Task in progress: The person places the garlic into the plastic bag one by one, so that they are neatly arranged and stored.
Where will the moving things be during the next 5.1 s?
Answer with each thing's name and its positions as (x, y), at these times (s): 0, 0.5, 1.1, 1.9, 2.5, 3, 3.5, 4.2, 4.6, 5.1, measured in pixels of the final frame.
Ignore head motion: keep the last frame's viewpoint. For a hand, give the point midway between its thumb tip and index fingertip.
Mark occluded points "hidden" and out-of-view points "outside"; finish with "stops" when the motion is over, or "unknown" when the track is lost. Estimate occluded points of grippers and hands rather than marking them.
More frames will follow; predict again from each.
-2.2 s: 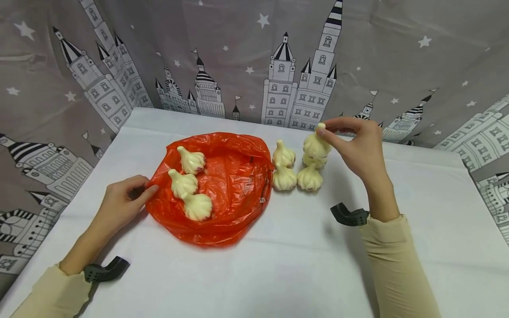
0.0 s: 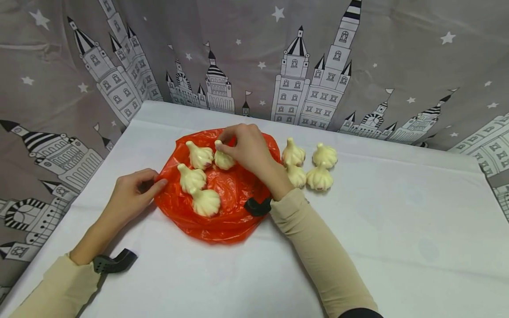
white garlic bulb: (319, 178) (319, 178) (319, 178) (319, 178) (319, 178) (319, 178) (319, 178) (320, 178) (324, 175) (326, 171)
right hand: (208, 144) (211, 138) (220, 142) (237, 142) (266, 144) (306, 144) (320, 148) (310, 162) (316, 159) (321, 155)

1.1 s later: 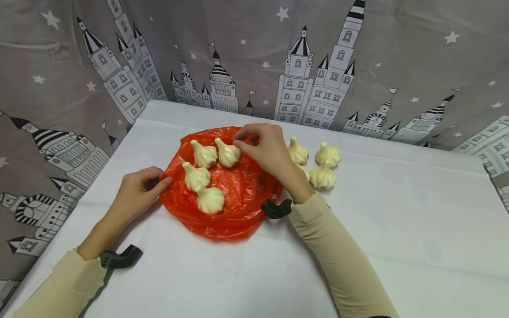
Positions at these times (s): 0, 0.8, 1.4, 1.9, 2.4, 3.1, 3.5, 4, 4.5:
white garlic bulb: (322, 178) (322, 178) (322, 178) (322, 178) (322, 178) (323, 177) (327, 173) (329, 169) (325, 162)
right hand: (225, 141) (241, 140) (270, 143) (309, 143) (323, 147) (313, 161) (319, 158) (324, 154) (318, 146)

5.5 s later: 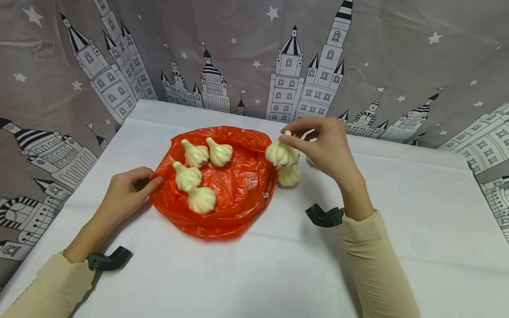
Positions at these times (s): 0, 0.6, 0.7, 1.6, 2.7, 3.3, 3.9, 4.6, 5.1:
white garlic bulb: (282, 152) (238, 161) (232, 162) (217, 179) stops
right hand: (273, 136) (226, 146) (219, 147) (197, 167) (203, 154) (218, 154) (246, 153) (284, 149) (274, 161)

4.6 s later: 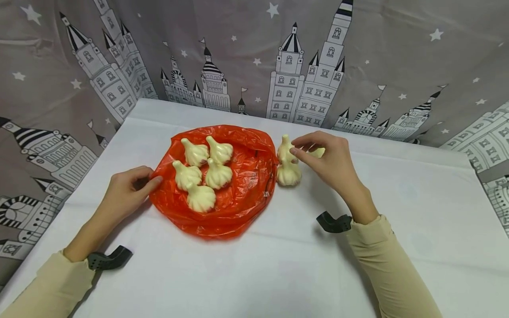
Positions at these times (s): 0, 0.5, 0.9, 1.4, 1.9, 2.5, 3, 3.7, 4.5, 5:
white garlic bulb: (289, 173) (286, 173) (286, 172) (287, 169) (288, 166) (276, 161) (260, 167) (234, 180) (230, 195) (228, 195)
right hand: (284, 148) (274, 159) (274, 159) (279, 154) (280, 151) (267, 147) (246, 153) (218, 166) (209, 185) (206, 184)

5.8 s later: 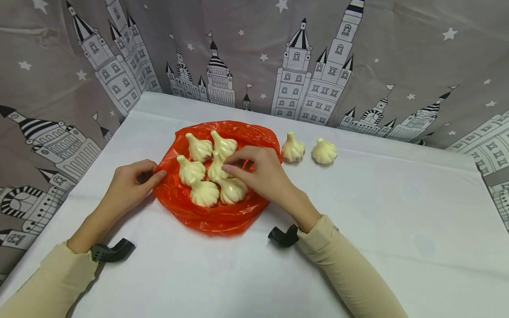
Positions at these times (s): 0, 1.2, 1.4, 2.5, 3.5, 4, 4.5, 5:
white garlic bulb: (324, 151) (324, 151) (324, 151) (324, 151) (323, 151) (318, 153) (297, 148) (261, 144)
right hand: (215, 168) (261, 142) (265, 141) (315, 136) (315, 140) (310, 140) (287, 134) (248, 133)

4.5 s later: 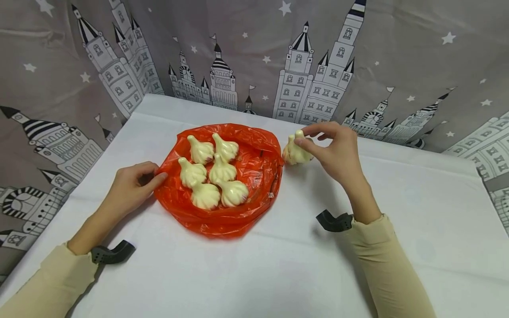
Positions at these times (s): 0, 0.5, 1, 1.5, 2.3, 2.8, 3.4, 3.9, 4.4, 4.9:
white garlic bulb: (300, 149) (264, 146) (248, 162) stops
right hand: (290, 136) (251, 134) (231, 152) (229, 147) (259, 132) (285, 131) (305, 134) (287, 136) (282, 141) (283, 142)

